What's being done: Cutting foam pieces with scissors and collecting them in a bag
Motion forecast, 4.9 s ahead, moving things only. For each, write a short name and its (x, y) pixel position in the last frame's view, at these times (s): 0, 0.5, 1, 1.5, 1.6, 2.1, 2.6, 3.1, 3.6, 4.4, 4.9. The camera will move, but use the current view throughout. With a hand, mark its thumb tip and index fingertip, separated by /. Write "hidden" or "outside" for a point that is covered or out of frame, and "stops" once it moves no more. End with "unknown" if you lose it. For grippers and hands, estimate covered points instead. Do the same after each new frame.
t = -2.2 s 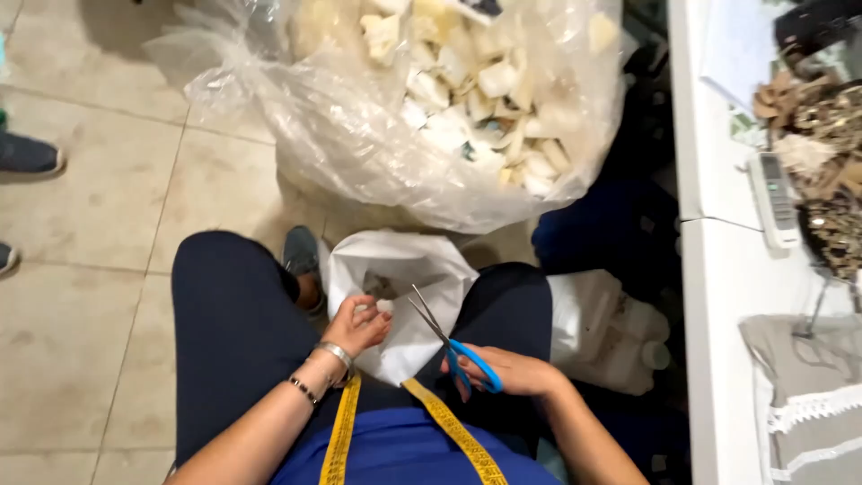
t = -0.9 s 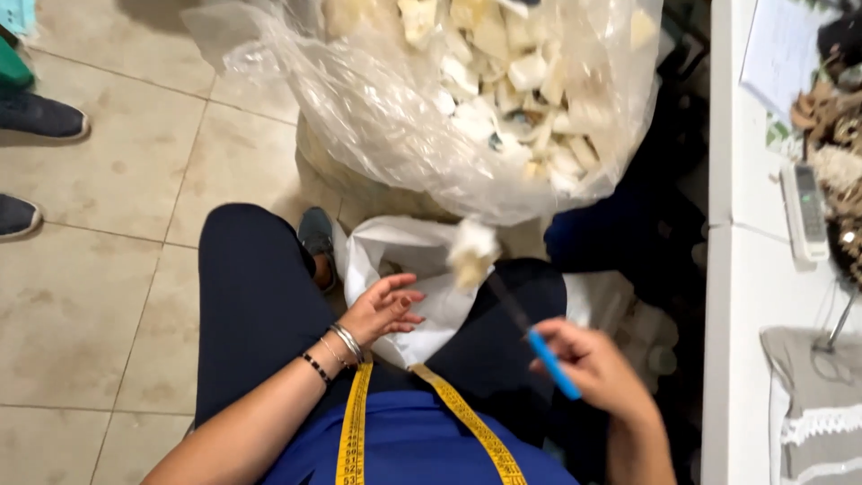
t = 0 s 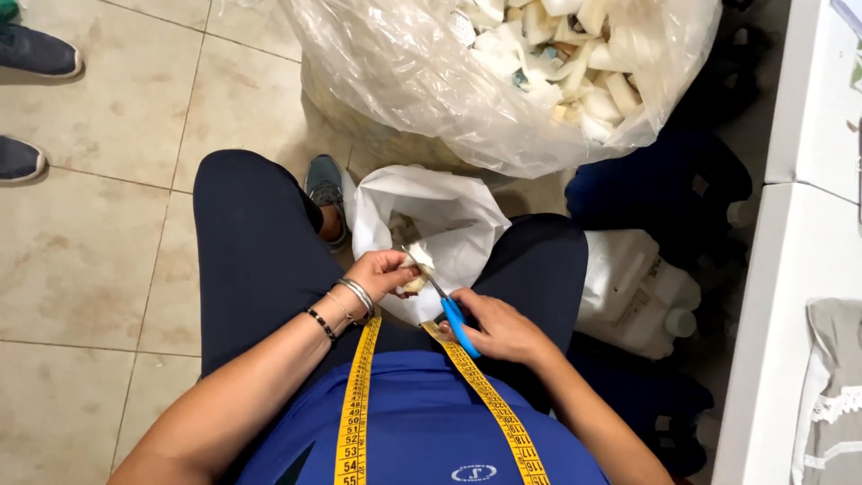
blue-handled scissors: (444, 300) (438, 298) (438, 296) (456, 289) (463, 295) (448, 306) (448, 308) (466, 308) (452, 301) stops
yellowish-white foam scrap: (415, 269) (417, 277) (419, 278) (409, 261) (402, 254) (413, 274) (409, 273) (418, 257) (421, 251) (421, 265) (408, 253)
left hand: (419, 275)/(420, 265) (421, 280)/(424, 279) (423, 277)/(426, 275) (420, 273)/(417, 251) (414, 262)/(406, 248) (422, 279)/(419, 281) (421, 279)/(422, 280) (413, 259)/(416, 253) (412, 257)/(410, 254) (414, 273)/(417, 270) (411, 256)/(410, 252)
right hand: (441, 329)/(445, 307) (433, 326)/(437, 310) (433, 322)/(435, 314) (451, 314)/(455, 311) (462, 324)/(466, 311) (446, 332)/(453, 323) (446, 332)/(450, 328) (465, 335)/(468, 325) (447, 327)/(452, 316) stops

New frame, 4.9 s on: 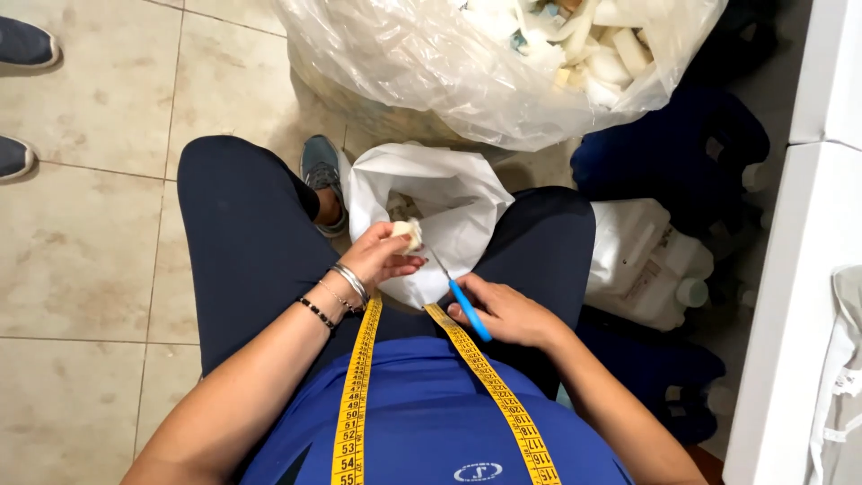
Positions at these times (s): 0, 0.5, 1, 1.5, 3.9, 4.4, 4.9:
blue-handled scissors: (451, 282) (438, 282) (437, 283) (465, 280) hidden hidden (478, 220)
yellowish-white foam scrap: (407, 236) (413, 250) (414, 252) (417, 239) (422, 238) (407, 226) hidden
left hand: (410, 239)/(409, 234) (416, 258)/(417, 248) (417, 255)/(419, 254) (410, 239)/(409, 232) (418, 244)/(410, 238) (414, 233)/(399, 226) (411, 220)/(402, 208)

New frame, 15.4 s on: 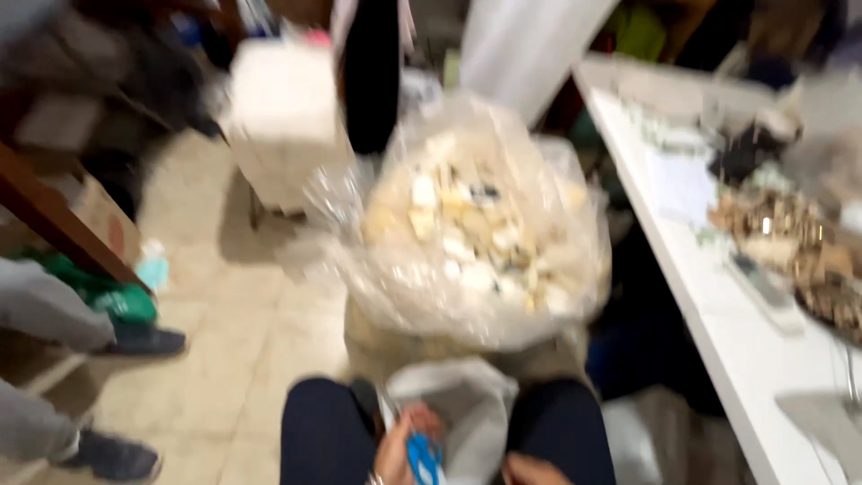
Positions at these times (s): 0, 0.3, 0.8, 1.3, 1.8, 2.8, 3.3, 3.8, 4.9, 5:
blue-handled scissors: (420, 454) (420, 444) (442, 445) (532, 288) (512, 261) (471, 470) (469, 457) (471, 459) (482, 455) (478, 461)
white foam block: hidden (505, 237) (505, 237) (505, 237) (505, 237) (441, 459) (435, 450) (447, 453) (442, 446) (435, 440)
left hand: (407, 412)/(425, 408) (405, 414)/(425, 403) (428, 416)/(445, 403) (418, 410)/(440, 403) (418, 409)/(440, 407) (443, 447)/(444, 449) (439, 440)/(438, 436) (445, 446)/(440, 440) (437, 440)/(428, 435) (434, 437)/(423, 434)

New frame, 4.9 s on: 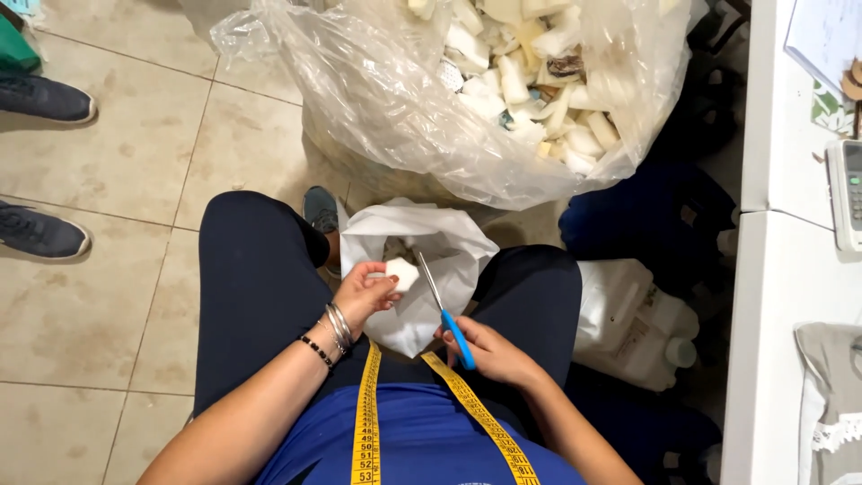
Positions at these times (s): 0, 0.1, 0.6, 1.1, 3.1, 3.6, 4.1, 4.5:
blue-handled scissors: (444, 313) (438, 320) (437, 310) (428, 317) hidden hidden (459, 288) (543, 230)
left hand: (396, 280)/(388, 270) (393, 277)/(382, 269) (391, 278)/(387, 266) (400, 283)/(388, 273) (390, 263)/(381, 256) (405, 282)/(388, 269) (405, 273)/(396, 263) (392, 283)/(387, 277)

